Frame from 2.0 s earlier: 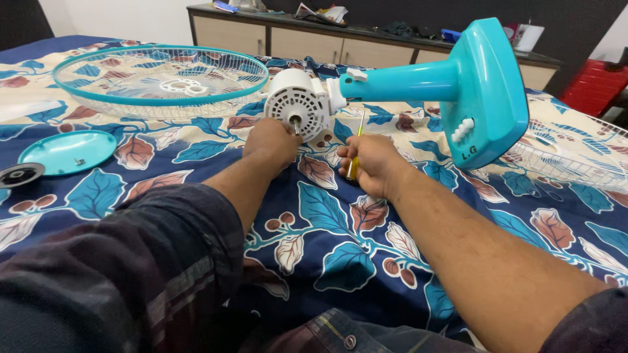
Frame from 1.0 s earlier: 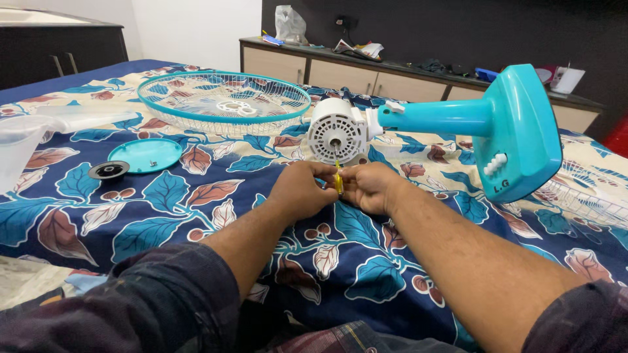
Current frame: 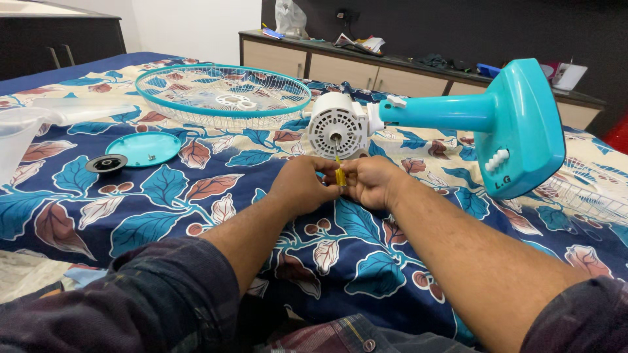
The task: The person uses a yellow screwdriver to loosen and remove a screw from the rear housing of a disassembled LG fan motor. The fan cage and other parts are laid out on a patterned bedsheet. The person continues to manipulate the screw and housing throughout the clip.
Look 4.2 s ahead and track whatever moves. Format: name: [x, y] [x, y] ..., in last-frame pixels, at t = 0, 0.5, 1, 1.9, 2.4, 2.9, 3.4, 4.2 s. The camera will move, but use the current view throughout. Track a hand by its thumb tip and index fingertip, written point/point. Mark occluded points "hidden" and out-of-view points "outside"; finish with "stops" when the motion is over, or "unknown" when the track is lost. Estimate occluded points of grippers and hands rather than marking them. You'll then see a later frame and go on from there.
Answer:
left hand: [339, 192]/[338, 171] [341, 191]/[341, 171] [345, 186]/[337, 162] [342, 177]/[335, 162] [344, 180]/[335, 165] [344, 179]/[334, 166] [343, 174]/[335, 159] [340, 176]/[334, 162]

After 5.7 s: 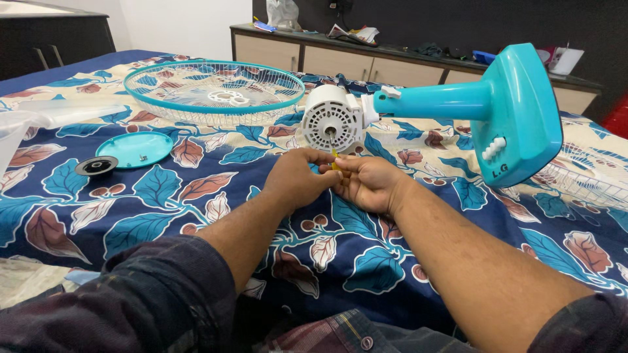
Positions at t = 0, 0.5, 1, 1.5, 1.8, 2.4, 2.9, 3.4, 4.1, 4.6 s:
yellow screwdriver: [335, 161] [334, 161] [331, 157] [331, 156] [330, 158] [334, 157] [384, 160] [400, 158] [396, 159] [395, 159]
left hand: [337, 176]/[331, 162] [337, 177]/[330, 161] [339, 174]/[326, 156] [340, 171]/[333, 151] [337, 172]/[329, 151] [342, 175]/[330, 154] [323, 163]/[322, 156] [334, 149]/[311, 148] [340, 147]/[318, 142] [339, 146]/[318, 143]
right hand: [340, 158]/[327, 161] [342, 156]/[325, 160] [338, 159]/[327, 160] [332, 145]/[328, 155] [335, 156]/[326, 161] [341, 150]/[328, 159] [378, 162]/[370, 153] [400, 165]/[403, 159] [395, 170]/[401, 161] [394, 171]/[399, 164]

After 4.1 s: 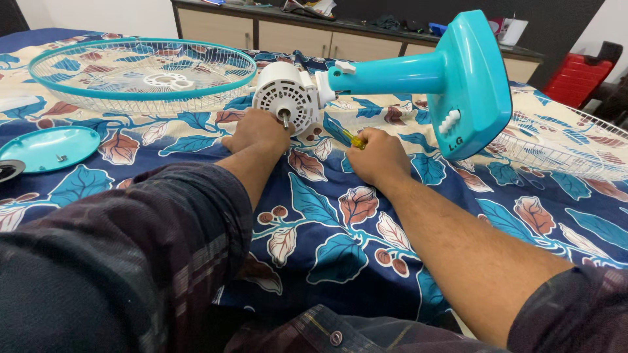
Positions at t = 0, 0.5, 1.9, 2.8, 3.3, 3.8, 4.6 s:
yellow screwdriver: [353, 139] [353, 138] [361, 147] [338, 126] [295, 129] [300, 136] [300, 135]
left hand: [294, 129]/[270, 125] [293, 128]/[271, 125] [156, 149]/[146, 150] [190, 147]/[177, 147] [291, 130]/[272, 111] [296, 156]/[283, 115] [298, 161]/[283, 115]
right hand: [353, 150]/[359, 141] [352, 152]/[357, 144] [356, 160]/[364, 152] [342, 136]/[330, 140] [295, 134]/[288, 136] [305, 134]/[292, 135] [302, 134]/[293, 130]

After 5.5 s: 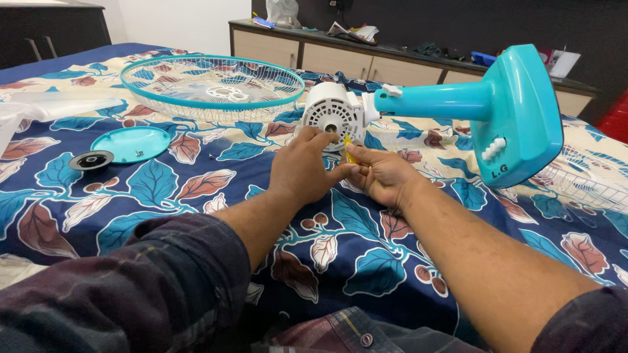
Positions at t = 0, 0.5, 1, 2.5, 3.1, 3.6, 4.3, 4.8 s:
left hand: [354, 170]/[336, 137] [354, 172]/[335, 136] [356, 171]/[337, 139] [348, 177]/[342, 156] [353, 174]/[339, 152] [355, 173]/[341, 152] [355, 173]/[342, 148] [356, 173]/[342, 155]

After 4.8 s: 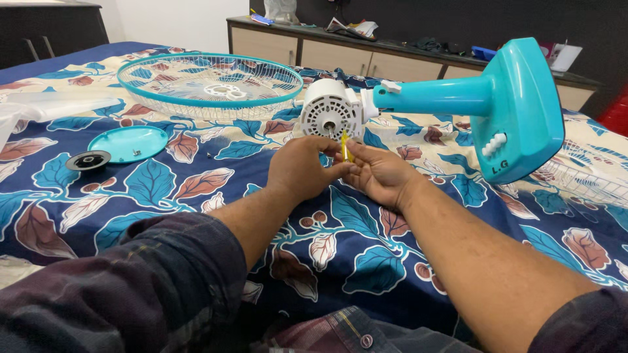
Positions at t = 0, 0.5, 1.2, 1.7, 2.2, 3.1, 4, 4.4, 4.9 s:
left hand: [354, 172]/[340, 153] [352, 174]/[337, 152] [352, 171]/[342, 149] [354, 168]/[338, 148] [353, 167]/[334, 160] [353, 172]/[332, 167] [354, 169]/[333, 146] [353, 171]/[333, 155] [352, 174]/[332, 153]
right hand: [352, 140]/[339, 145] [344, 147]/[338, 149] [351, 142]/[341, 149] [340, 135]/[330, 142] [344, 136]/[333, 142] [338, 140]/[327, 149] [341, 138]/[333, 143] [345, 142]/[338, 146] [345, 142]/[332, 147]

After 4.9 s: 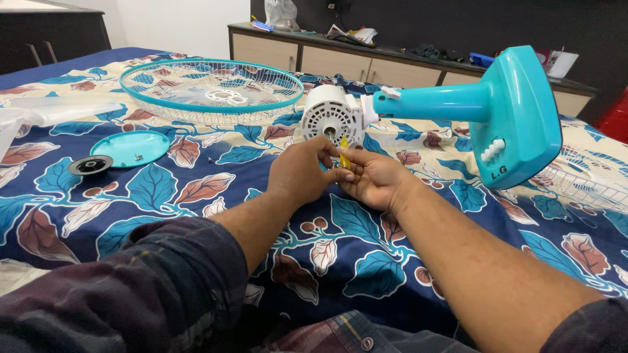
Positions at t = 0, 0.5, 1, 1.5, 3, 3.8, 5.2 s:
yellow screwdriver: [344, 153] [368, 139] [361, 125] [361, 122] [298, 157] [305, 157] [309, 149]
left hand: [352, 178]/[332, 157] [334, 158]/[323, 151] [332, 159]/[324, 158] [332, 160]/[324, 160] [282, 138]/[284, 136] [305, 178]/[309, 154] [313, 168]/[306, 148]
right hand: [344, 147]/[332, 152] [371, 141]/[373, 138] [364, 128]/[367, 124] [361, 125]/[366, 122] [308, 158]/[299, 158] [309, 147]/[294, 150] [312, 149]/[303, 149]

